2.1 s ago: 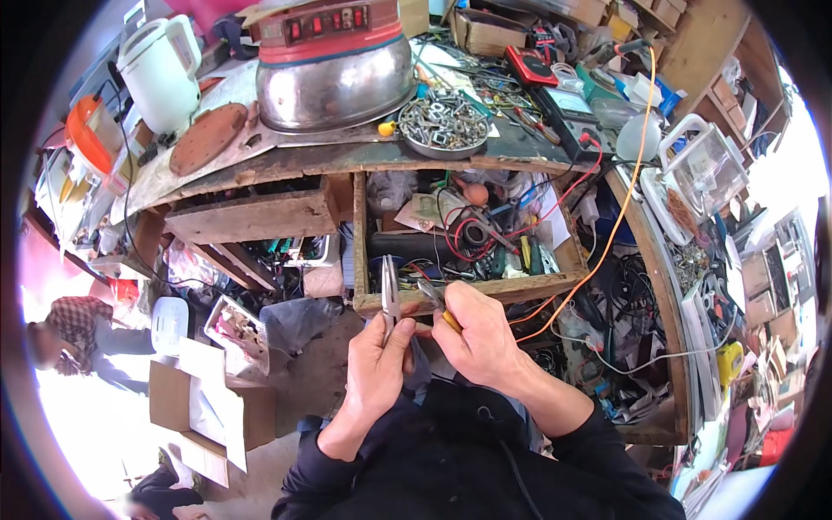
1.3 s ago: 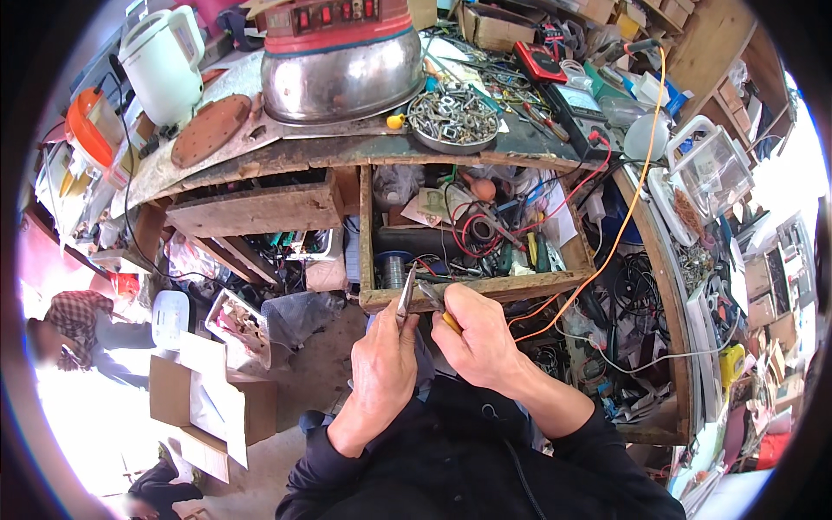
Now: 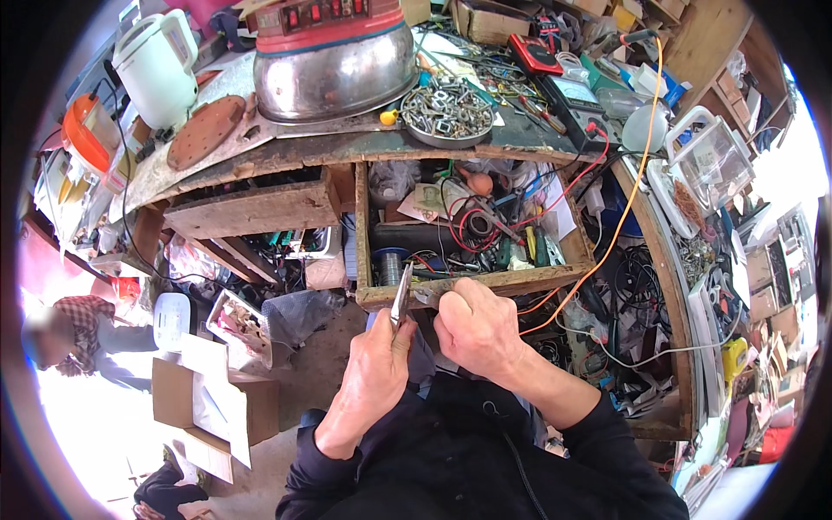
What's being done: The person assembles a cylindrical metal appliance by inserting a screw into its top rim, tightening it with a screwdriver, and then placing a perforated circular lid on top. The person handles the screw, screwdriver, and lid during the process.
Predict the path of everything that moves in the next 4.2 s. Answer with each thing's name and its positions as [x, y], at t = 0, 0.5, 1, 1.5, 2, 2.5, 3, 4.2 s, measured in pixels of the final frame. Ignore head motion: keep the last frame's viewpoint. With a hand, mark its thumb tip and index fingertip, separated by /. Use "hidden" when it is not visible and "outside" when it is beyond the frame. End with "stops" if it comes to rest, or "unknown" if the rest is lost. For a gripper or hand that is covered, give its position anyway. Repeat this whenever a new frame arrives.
silver needle-nose pliers: [400, 304] [405, 310] [400, 296] [405, 301] [399, 307] [397, 305] [381, 289] [388, 292]
yellow-handled wire cutters: [438, 307] [449, 290] [460, 273] [436, 298] [427, 284] [440, 281] [437, 299] [422, 314]
left hand: [410, 325]/[400, 331] [413, 333]/[402, 346] [405, 316]/[395, 320] [398, 317]/[396, 313] [386, 324]/[387, 311] [392, 322]/[388, 314] [395, 306]/[389, 314] [396, 309]/[387, 307]
right hand: [443, 311]/[456, 317] [468, 303]/[478, 305] [444, 286]/[469, 286] [435, 272]/[430, 307] [427, 286]/[427, 310] [423, 294]/[418, 302] [427, 302]/[437, 290] [408, 333]/[426, 340]

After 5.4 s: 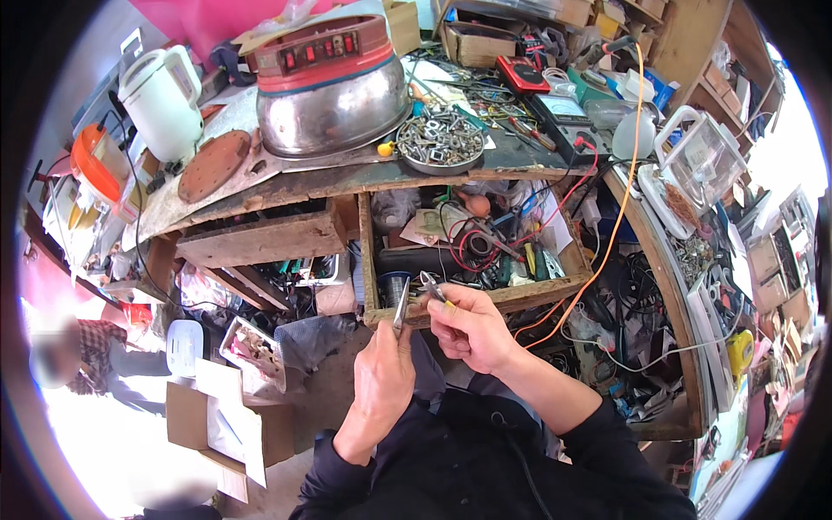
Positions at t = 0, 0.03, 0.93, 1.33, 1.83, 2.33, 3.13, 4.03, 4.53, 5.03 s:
silver needle-nose pliers: [402, 312] [401, 311] [407, 308] [417, 305] [401, 303] [409, 296] [381, 238] [396, 244] [401, 244] [482, 70]
yellow-handled wire cutters: [437, 294] [434, 289] [445, 286] [460, 284] [466, 279] [452, 314] [527, 147] [505, 138] [527, 149] [527, 149]
left hand: [406, 331]/[398, 333] [406, 330]/[398, 332] [407, 328]/[400, 328] [415, 324]/[408, 322] [416, 316]/[419, 311] [425, 313]/[423, 323] [404, 245]/[407, 246] [418, 255]/[421, 253] [424, 273]/[420, 264] [428, 269]/[431, 261]
right hand: [434, 299]/[422, 305] [437, 293]/[422, 310] [418, 303]/[424, 302] [428, 297]/[435, 294] [437, 290]/[441, 291] [434, 326]/[443, 318] [514, 153]/[525, 151] [504, 148]/[511, 141] [393, 261]/[394, 251] [476, 90]/[472, 97]

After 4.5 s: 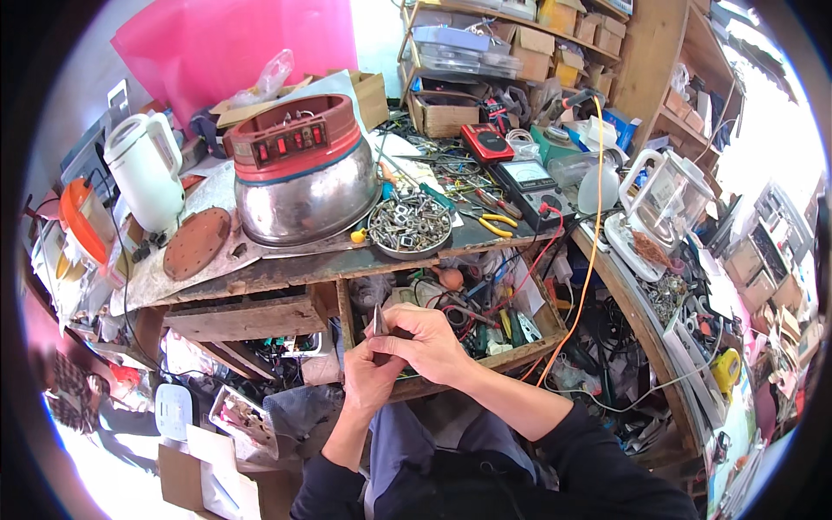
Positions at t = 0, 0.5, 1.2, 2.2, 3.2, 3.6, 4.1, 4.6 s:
silver needle-nose pliers: [380, 330] [443, 167] [471, 170] stops
dark metal tweezers: hidden hidden hidden hidden [419, 250] [553, 318] [687, 275] [675, 278]
right hand: [373, 344]/[373, 334] [439, 179]/[437, 183] [479, 166]/[470, 164] [496, 201]/[494, 192] [419, 259]/[424, 251] [554, 323]/[559, 311] [679, 286]/[680, 281] [672, 285]/[671, 279]

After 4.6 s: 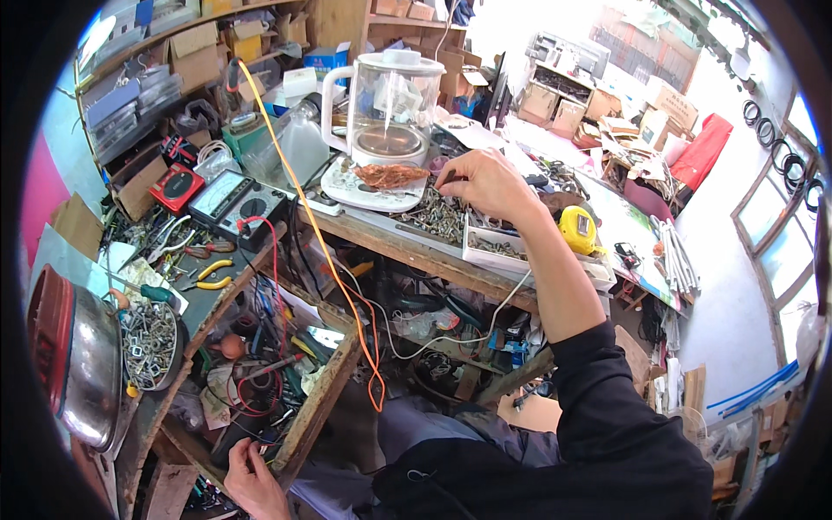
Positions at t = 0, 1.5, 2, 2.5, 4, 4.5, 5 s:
dark metal tweezers: [450, 181] [460, 190] [457, 173] [468, 179] [455, 191] [467, 174] [455, 185]
right hand: [450, 192]/[446, 184] [458, 203]/[460, 199] [447, 184]/[447, 185] [460, 195]/[467, 191] [449, 207]/[455, 210] [458, 189]/[466, 189] [447, 197]/[450, 200]

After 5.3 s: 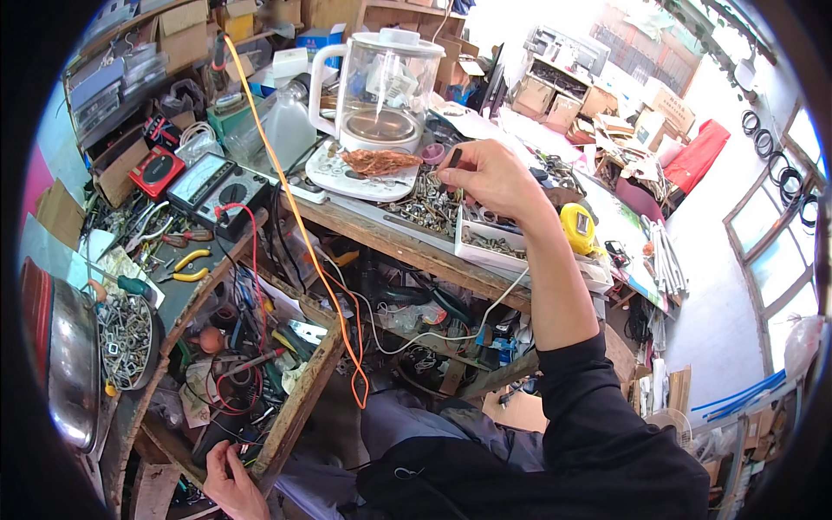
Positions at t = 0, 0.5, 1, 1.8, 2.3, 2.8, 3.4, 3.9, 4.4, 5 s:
dark metal tweezers: [452, 162] [461, 167] [449, 172] [435, 181] [457, 166] [454, 170] [458, 157] [459, 168] [460, 157] [455, 158]
right hand: [441, 179]/[451, 183] [455, 182]/[465, 182] [444, 187]/[454, 185] [429, 194]/[426, 190] [450, 178]/[453, 177] [443, 184]/[444, 181] [447, 170]/[446, 167] [449, 180]/[449, 177] [446, 173]/[449, 168] [445, 169]/[450, 170]

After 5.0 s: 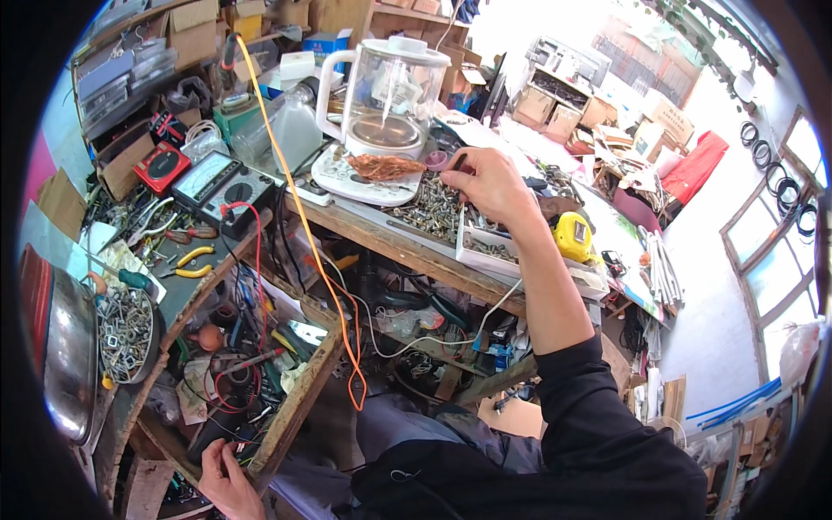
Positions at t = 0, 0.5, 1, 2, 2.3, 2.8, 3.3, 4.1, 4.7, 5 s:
dark metal tweezers: [456, 165] [466, 147] [466, 146] [424, 193] [444, 180] [448, 176] [452, 168] [467, 149] [467, 152] [480, 142]
right hand: [446, 175]/[451, 177] [454, 152]/[454, 157] [458, 148]/[457, 154] [433, 193]/[428, 190] [446, 188]/[441, 185] [449, 184]/[443, 181] [452, 175]/[447, 172] [460, 148]/[468, 144] [464, 155]/[477, 144] [467, 156]/[473, 144]

